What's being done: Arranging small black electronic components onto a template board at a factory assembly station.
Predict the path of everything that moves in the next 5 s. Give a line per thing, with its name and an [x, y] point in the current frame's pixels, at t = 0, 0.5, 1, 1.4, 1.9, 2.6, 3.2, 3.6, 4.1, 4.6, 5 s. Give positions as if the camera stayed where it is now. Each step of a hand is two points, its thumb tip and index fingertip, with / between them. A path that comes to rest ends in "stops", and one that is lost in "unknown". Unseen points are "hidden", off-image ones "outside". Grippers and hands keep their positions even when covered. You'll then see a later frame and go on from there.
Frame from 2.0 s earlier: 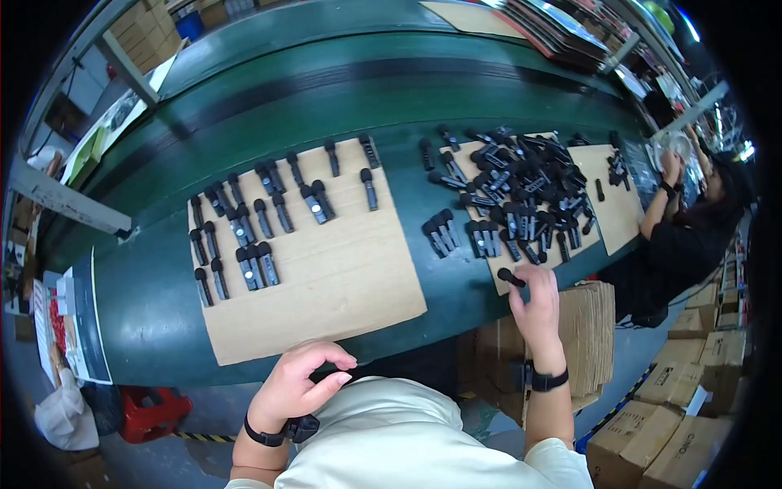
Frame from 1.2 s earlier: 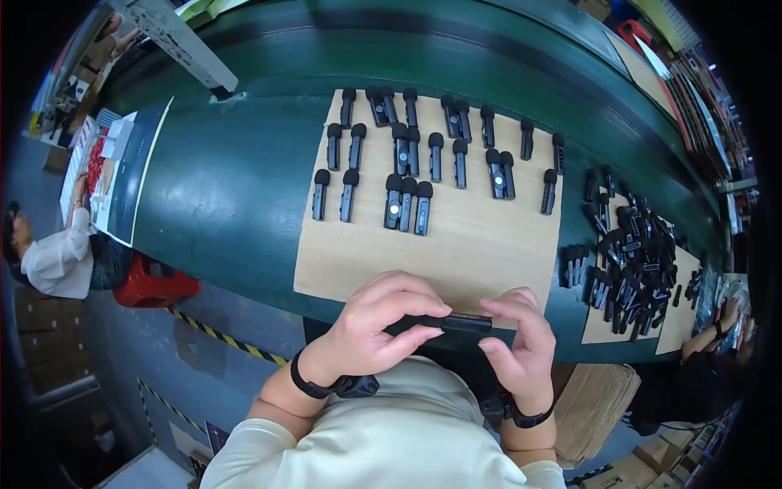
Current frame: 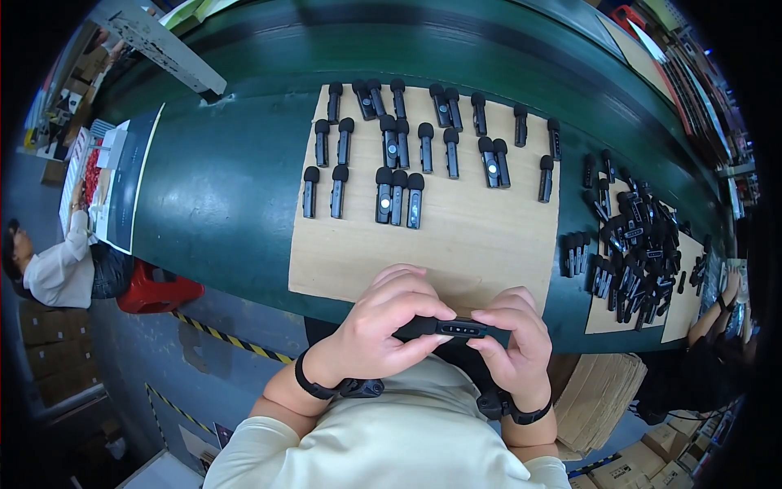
small black clip-on microphone: [450, 328] [445, 331] [450, 327] [448, 330] [453, 328] [447, 326] [465, 296] [481, 290] [423, 282] [387, 269] [350, 268]
left hand: [441, 337]/[447, 313] [450, 344]/[451, 317] [451, 337]/[453, 314] [452, 344]/[451, 319] [453, 338]/[454, 315] [450, 337]/[447, 315] [462, 329]/[471, 301] [467, 313]/[495, 288] [415, 305]/[441, 272] [377, 286]/[398, 262] [342, 285]/[363, 258]
right hand: [462, 343]/[477, 315] [458, 347]/[473, 322] [462, 344]/[475, 318] [463, 347]/[475, 322] [465, 337]/[473, 317] [484, 330]/[467, 326] [473, 340]/[469, 334] [472, 335]/[477, 331] [579, 276]/[581, 273] [687, 81]/[680, 77] unknown

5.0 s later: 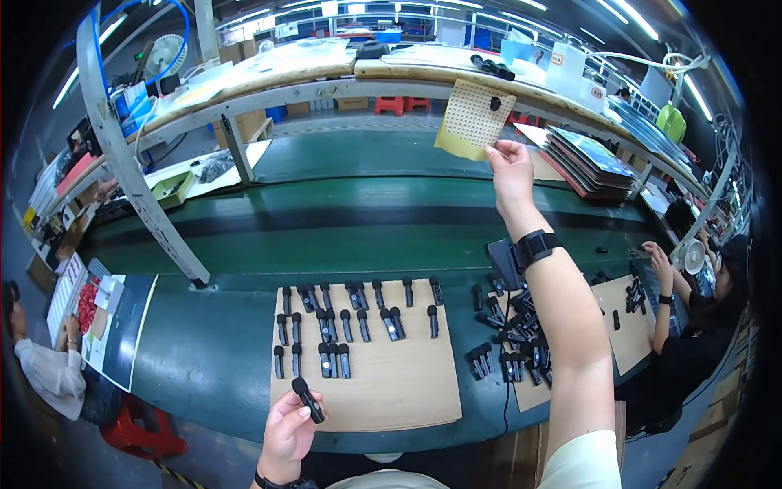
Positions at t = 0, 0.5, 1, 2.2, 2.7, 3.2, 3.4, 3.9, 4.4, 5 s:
small black clip-on microphone: [308, 400] [305, 399] [308, 399] hidden [322, 405] [351, 395] [356, 398] stops
right hand: [488, 144]/[496, 143] [491, 148]/[501, 146] [494, 150]/[502, 147] [499, 152]/[500, 149] [503, 166]/[505, 162] [409, 400]/[417, 391] [385, 419]/[392, 409] [378, 413]/[379, 410] stops

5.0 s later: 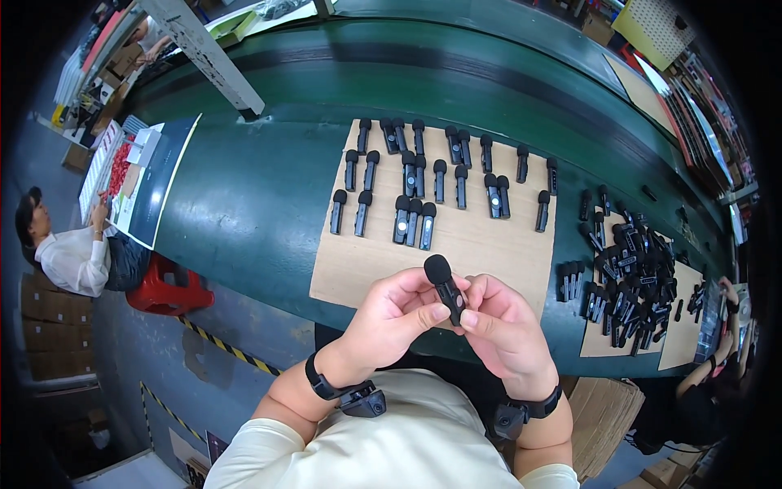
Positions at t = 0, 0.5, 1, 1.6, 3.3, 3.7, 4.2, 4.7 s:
left hand: [447, 310]/[459, 279] [446, 302]/[462, 271] outside unknown
right hand: [463, 317]/[473, 306] [493, 325]/[496, 308] [560, 332]/[568, 320] [571, 327]/[572, 321] [595, 323]/[595, 319] [591, 320]/[591, 317] [580, 329]/[581, 324] [609, 231]/[608, 231]

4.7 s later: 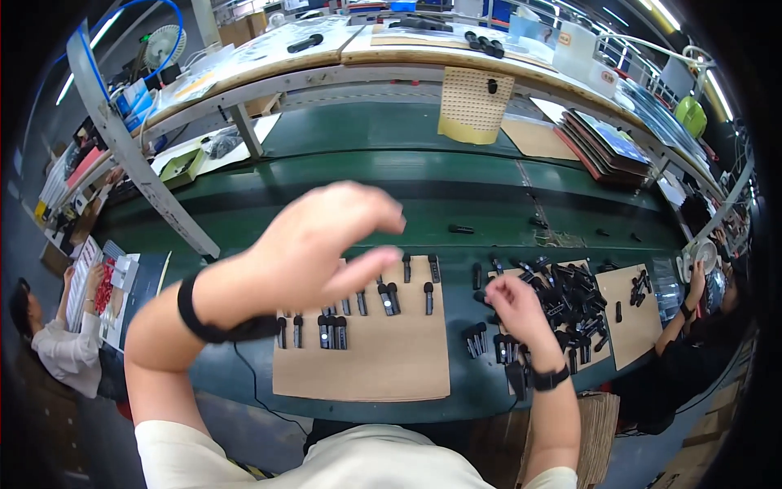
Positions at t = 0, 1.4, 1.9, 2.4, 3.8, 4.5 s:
small black clip-on microphone: [461, 229] [373, 365] [362, 385] [359, 386] [365, 328] [364, 330]
left hand: [387, 255]/[395, 224] [347, 380]/[351, 364] [366, 406]/[365, 385] [368, 404]/[366, 385] [290, 374]/[289, 365] [308, 384]/[308, 376]
right hand: [491, 293]/[491, 293] [403, 384]/[405, 365] [383, 402]/[387, 386] [380, 402]/[382, 386] [383, 346]/[377, 335] [390, 349]/[388, 342]

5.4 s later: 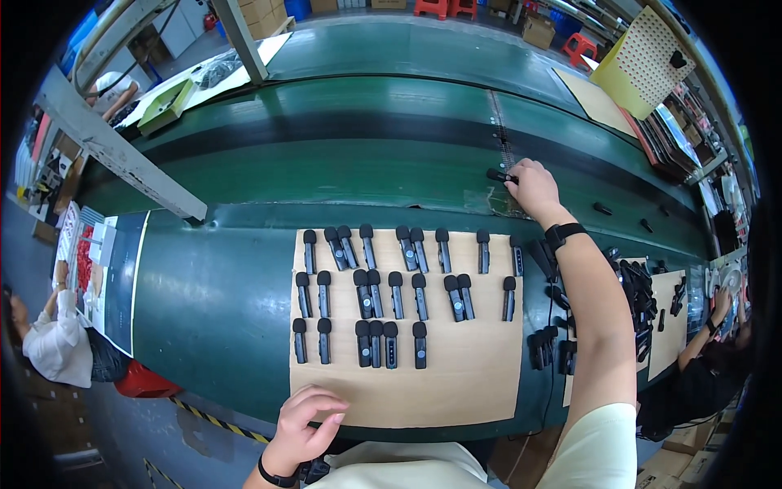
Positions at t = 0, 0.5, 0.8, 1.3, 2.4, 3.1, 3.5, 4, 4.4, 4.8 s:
small black clip-on microphone: [502, 177] [525, 318] [470, 464] outside [434, 467] [440, 455] [435, 450] [446, 385] [448, 351] [448, 348]
left hand: [340, 412]/[341, 406] [363, 417]/[366, 410] [413, 426]/[416, 412] [435, 451]/[432, 430] [435, 449]/[431, 427] [433, 445]/[423, 418] [431, 430]/[426, 412] [419, 420]/[414, 406] [422, 423]/[419, 408] [424, 429]/[423, 414]
right hand: [510, 183]/[513, 172] [528, 308]/[537, 289] [481, 418]/[488, 410] [457, 445]/[471, 426] [443, 445]/[456, 430] [449, 440]/[463, 429] [448, 444]/[456, 441] [464, 390]/[463, 383] [464, 366]/[461, 358] [464, 369]/[462, 362]

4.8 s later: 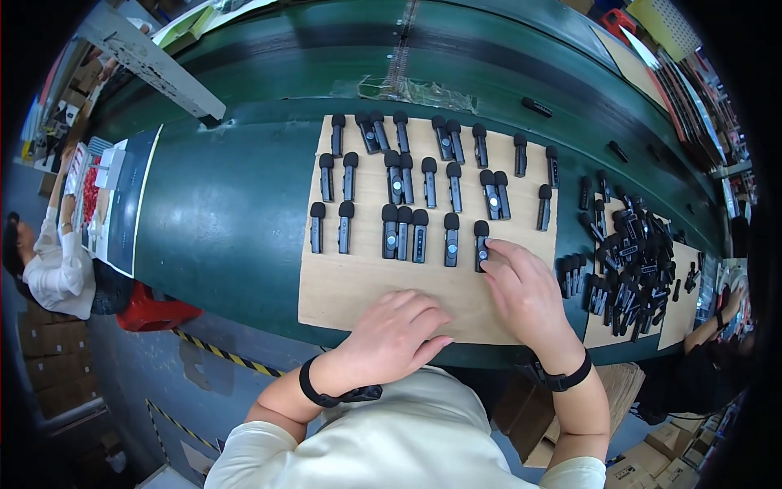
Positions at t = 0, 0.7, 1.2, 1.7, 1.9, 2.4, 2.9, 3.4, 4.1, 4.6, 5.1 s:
small black clip-on microphone: [536, 106] [536, 106] [536, 106] [502, 77] [533, 65] [494, 318] [482, 359] [486, 352] [480, 333] [530, 257] [530, 250]
left hand: [445, 345]/[446, 325] [458, 427]/[472, 412] [389, 336]/[392, 327] [367, 312]/[372, 305] [377, 312]/[383, 305] [461, 324]/[472, 293] [463, 357]/[474, 338] [461, 366]/[459, 329] [454, 342]/[460, 318] [401, 329]/[406, 313] [396, 325]/[399, 311]
right hand: [493, 280]/[493, 269] [497, 392]/[448, 364] [555, 119]/[557, 117] [505, 101]/[504, 92] [529, 102]/[526, 93] [501, 325]/[506, 303] [486, 361]/[495, 337] [489, 355]/[502, 335] [481, 334]/[488, 316] [506, 263]/[523, 247] [504, 264]/[526, 250]

